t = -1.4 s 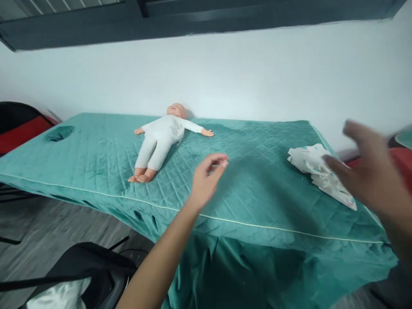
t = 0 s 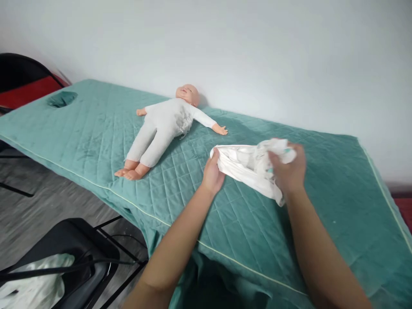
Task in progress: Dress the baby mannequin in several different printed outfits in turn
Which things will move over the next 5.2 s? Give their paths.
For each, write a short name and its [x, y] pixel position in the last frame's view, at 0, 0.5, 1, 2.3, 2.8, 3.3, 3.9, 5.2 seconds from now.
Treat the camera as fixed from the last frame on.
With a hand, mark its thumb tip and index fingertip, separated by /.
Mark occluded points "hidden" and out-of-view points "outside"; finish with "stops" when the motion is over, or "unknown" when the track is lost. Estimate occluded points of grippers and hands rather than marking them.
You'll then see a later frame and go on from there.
white baby shirt with teal print: [241, 168] [246, 169] [252, 172] [248, 174] [265, 199] [344, 252] [283, 217] [264, 163]
white baby pants with teal print: [274, 157] [313, 186] [372, 229] [384, 241] stops
left hand: [217, 146]/[227, 148] [217, 147]/[221, 145] [220, 148]/[222, 146] [224, 150]/[225, 147] [251, 161]/[250, 153] [248, 143]/[257, 140] [236, 155]/[229, 142] [256, 143]/[250, 131]
right hand: [271, 152]/[283, 148] [327, 169]/[320, 168] [365, 214]/[374, 211] unknown

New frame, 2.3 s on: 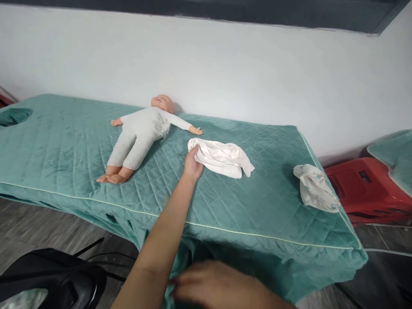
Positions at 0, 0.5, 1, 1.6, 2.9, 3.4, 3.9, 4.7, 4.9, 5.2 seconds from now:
white baby shirt with teal print: [221, 158] [224, 161] [243, 158] [243, 176] [234, 151] stops
left hand: [200, 144]/[201, 142] [216, 143]/[216, 138] [205, 124]/[209, 121] [208, 143]/[202, 135] [227, 137]/[221, 129] [226, 138]/[220, 133] [223, 139]/[220, 128] [222, 140]/[221, 125] [224, 138]/[222, 127] [225, 138]/[222, 135]

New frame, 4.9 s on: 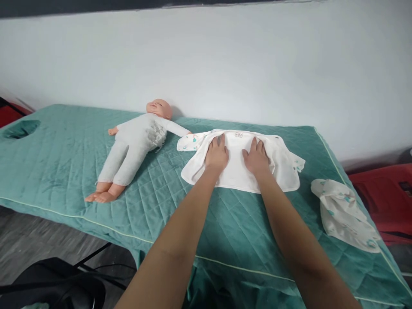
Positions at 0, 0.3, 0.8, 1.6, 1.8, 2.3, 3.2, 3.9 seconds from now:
left hand: [225, 147]/[223, 134] [226, 147]/[223, 143] [234, 151]/[232, 142] [233, 151]/[232, 142] [232, 152]/[229, 143] [232, 158]/[228, 148] stops
right hand: [245, 150]/[255, 139] [245, 152]/[246, 144] [239, 152]/[247, 143] [236, 154]/[236, 145] [235, 155]/[237, 145] [236, 158]/[237, 148] [236, 169]/[237, 156] [234, 178]/[236, 163]

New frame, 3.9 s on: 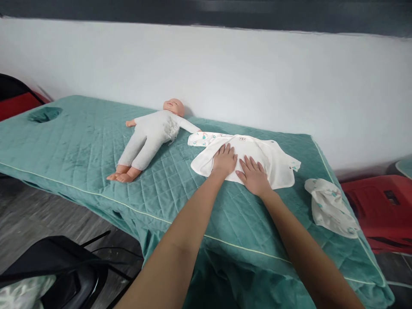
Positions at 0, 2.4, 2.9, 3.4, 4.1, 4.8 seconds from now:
baby mannequin: [155, 128] [190, 107] [249, 144] [246, 148] [244, 157] [243, 156]
white baby shirt with teal print: [242, 160] [242, 160] [242, 160] [216, 162] [210, 164] [217, 167]
left hand: [236, 155]/[233, 148] [169, 110]/[178, 117] [240, 147]/[238, 147] [208, 138]/[208, 137] [188, 133]/[189, 134] [222, 149]/[219, 145]
right hand: [237, 172]/[240, 160] [203, 75]/[229, 67] [258, 122]/[272, 117] [262, 124]/[273, 120] [216, 139]/[217, 134] [217, 135]/[221, 131]

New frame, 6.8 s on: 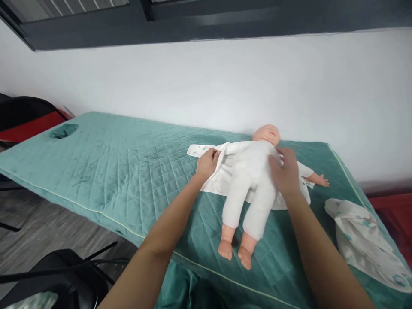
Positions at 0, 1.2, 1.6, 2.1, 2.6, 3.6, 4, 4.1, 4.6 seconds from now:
baby mannequin: [254, 165] hidden [242, 165] [242, 163] [242, 163] [242, 163] [242, 163] [242, 163] [236, 157]
white baby shirt with teal print: [220, 172] [215, 156] [219, 152] [222, 157] [226, 149] [232, 170] [233, 175] stops
left hand: [219, 152]/[218, 153] [233, 137]/[235, 139] [241, 147]/[241, 146] [254, 168]/[253, 165] [235, 163]/[231, 166] [238, 143]/[240, 137] [252, 148]/[249, 141] [262, 149]/[261, 141] [280, 162]/[284, 162]

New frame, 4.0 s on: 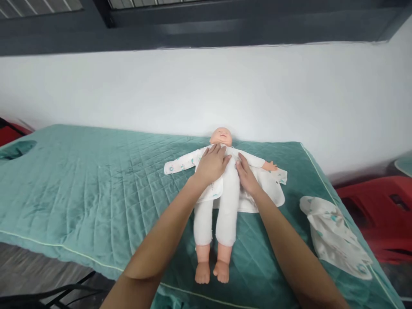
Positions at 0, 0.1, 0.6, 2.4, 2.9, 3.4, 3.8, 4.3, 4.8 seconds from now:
baby mannequin: [222, 175] [222, 175] [216, 165] [215, 166] [215, 166] [217, 181] stops
white baby shirt with teal print: [212, 185] [212, 185] [212, 185] hidden [261, 182] [239, 178] [221, 180] [217, 178] [210, 175]
left hand: [228, 157]/[226, 148] [238, 157]/[237, 149] [258, 167]/[263, 165] [255, 165]/[254, 166] [252, 164]/[251, 164] [232, 160]/[232, 156] [231, 149]/[227, 147] [217, 144]/[219, 142] [191, 203]/[195, 193]
right hand: [237, 161]/[238, 154] [235, 164]/[236, 154] [236, 175]/[233, 167] unknown

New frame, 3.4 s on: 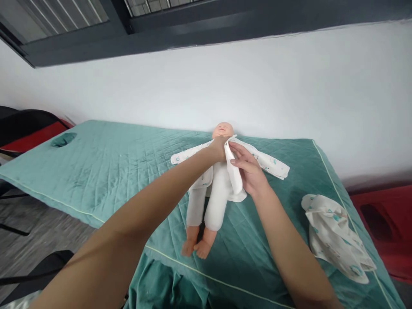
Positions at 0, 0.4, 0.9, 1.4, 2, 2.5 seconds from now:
white baby shirt with teal print: [233, 169] [217, 170] [213, 168] [209, 166] [217, 167] [218, 168]
left hand: [233, 153]/[233, 150] [231, 142]/[229, 140] [219, 137]/[221, 135] [191, 191]/[196, 182] [196, 197]/[199, 182] [190, 193]/[194, 186]
right hand: [231, 162]/[228, 144] [216, 171]/[213, 159] [219, 168]/[209, 164] [215, 174]/[209, 161] [236, 195]/[240, 179] [243, 192]/[242, 185]

